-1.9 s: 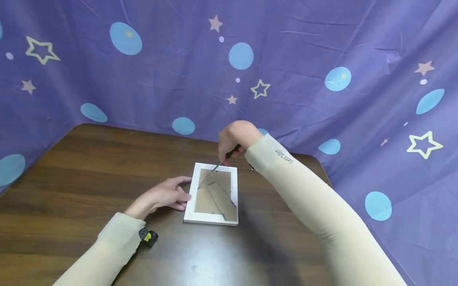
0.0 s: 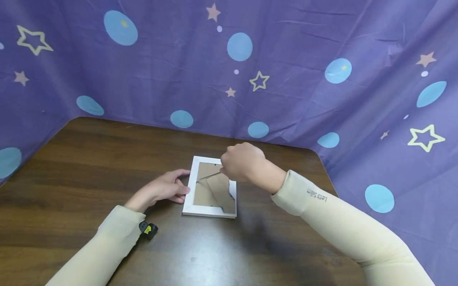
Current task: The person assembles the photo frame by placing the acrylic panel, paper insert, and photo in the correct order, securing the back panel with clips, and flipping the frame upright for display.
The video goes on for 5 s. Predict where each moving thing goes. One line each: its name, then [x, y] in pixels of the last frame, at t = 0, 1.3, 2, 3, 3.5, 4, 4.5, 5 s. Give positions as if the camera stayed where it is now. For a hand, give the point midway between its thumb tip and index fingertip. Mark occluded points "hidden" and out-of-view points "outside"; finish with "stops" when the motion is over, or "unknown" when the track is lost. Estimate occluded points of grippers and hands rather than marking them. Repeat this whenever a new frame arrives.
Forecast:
black and yellow screwdriver: [223, 172] [224, 171] [227, 171] [229, 185] stops
right hand: [221, 171] [221, 170] [225, 171] [230, 189] [228, 192] stops

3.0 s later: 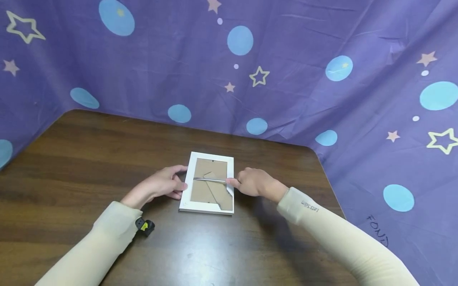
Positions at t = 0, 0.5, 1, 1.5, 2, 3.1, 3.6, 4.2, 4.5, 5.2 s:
black and yellow screwdriver: [228, 182] [228, 184] [228, 182] [228, 181] [229, 184] [251, 197] [251, 196] [247, 192] [240, 186] [234, 177]
right hand: [229, 186] [228, 188] [230, 189] [231, 186] [231, 190] [254, 199] [253, 198] [250, 194] [241, 185] [233, 171]

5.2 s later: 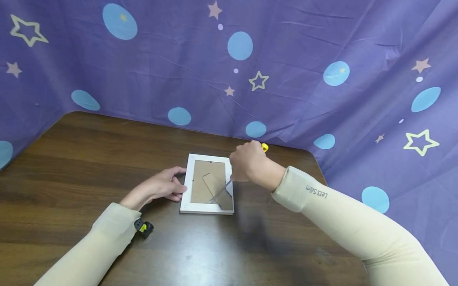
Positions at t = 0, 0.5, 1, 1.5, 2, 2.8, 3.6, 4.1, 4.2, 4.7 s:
black and yellow screwdriver: [233, 179] [239, 183] [242, 191] [243, 194] [242, 194] [244, 197] [259, 182] [259, 187] stops
right hand: [232, 173] [243, 184] [246, 194] [246, 199] [246, 199] [250, 203] [259, 188] [260, 193] stops

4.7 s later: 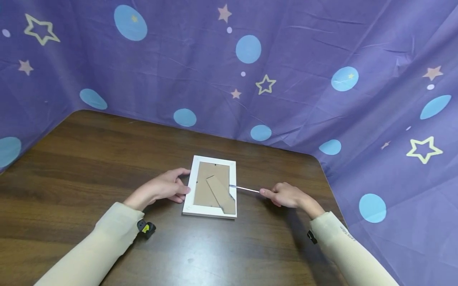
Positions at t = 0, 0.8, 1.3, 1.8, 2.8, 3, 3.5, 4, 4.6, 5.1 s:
black and yellow screwdriver: [263, 192] [262, 190] [262, 186] [260, 181] [261, 186] [261, 185] [259, 182] [257, 178] [252, 172] [250, 171]
right hand: [264, 198] [263, 195] [262, 190] [261, 184] [262, 191] [262, 190] [260, 184] [258, 178] [251, 171] [249, 171]

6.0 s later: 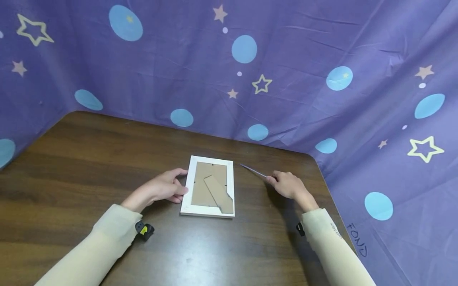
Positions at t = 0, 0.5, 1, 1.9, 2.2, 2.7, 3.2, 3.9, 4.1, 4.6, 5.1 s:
white photo frame: [210, 186] [210, 186] [210, 186] [210, 186] [210, 187] [210, 187] [209, 183] [209, 174] [210, 172] [212, 170] [213, 169]
black and yellow screwdriver: [268, 178] [279, 176] [279, 170] stops
left hand: [183, 182] [183, 182] [183, 183] [183, 179] [183, 180] [184, 181] [187, 177] [187, 167] [190, 166] [201, 170] [199, 170]
right hand: [264, 179] [275, 177] [276, 172] [232, 174] [223, 184] [220, 188] [218, 187] [217, 182] [216, 182] [216, 177] [223, 168]

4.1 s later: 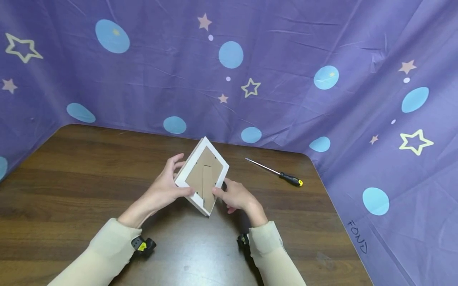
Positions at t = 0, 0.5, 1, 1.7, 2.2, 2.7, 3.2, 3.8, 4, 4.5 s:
white photo frame: [204, 177] [205, 174] [206, 173] [213, 173] [215, 178] [217, 181] [216, 184] [212, 184] [210, 184] [207, 183]
left hand: [183, 172] [194, 175] [191, 175] [198, 187] [205, 196] [205, 203] [203, 203] [189, 192] [185, 193] [184, 195]
right hand: [210, 187] [210, 181] [216, 173] [224, 159] [227, 157] [230, 160] [230, 164] [229, 168] [226, 170] [224, 174]

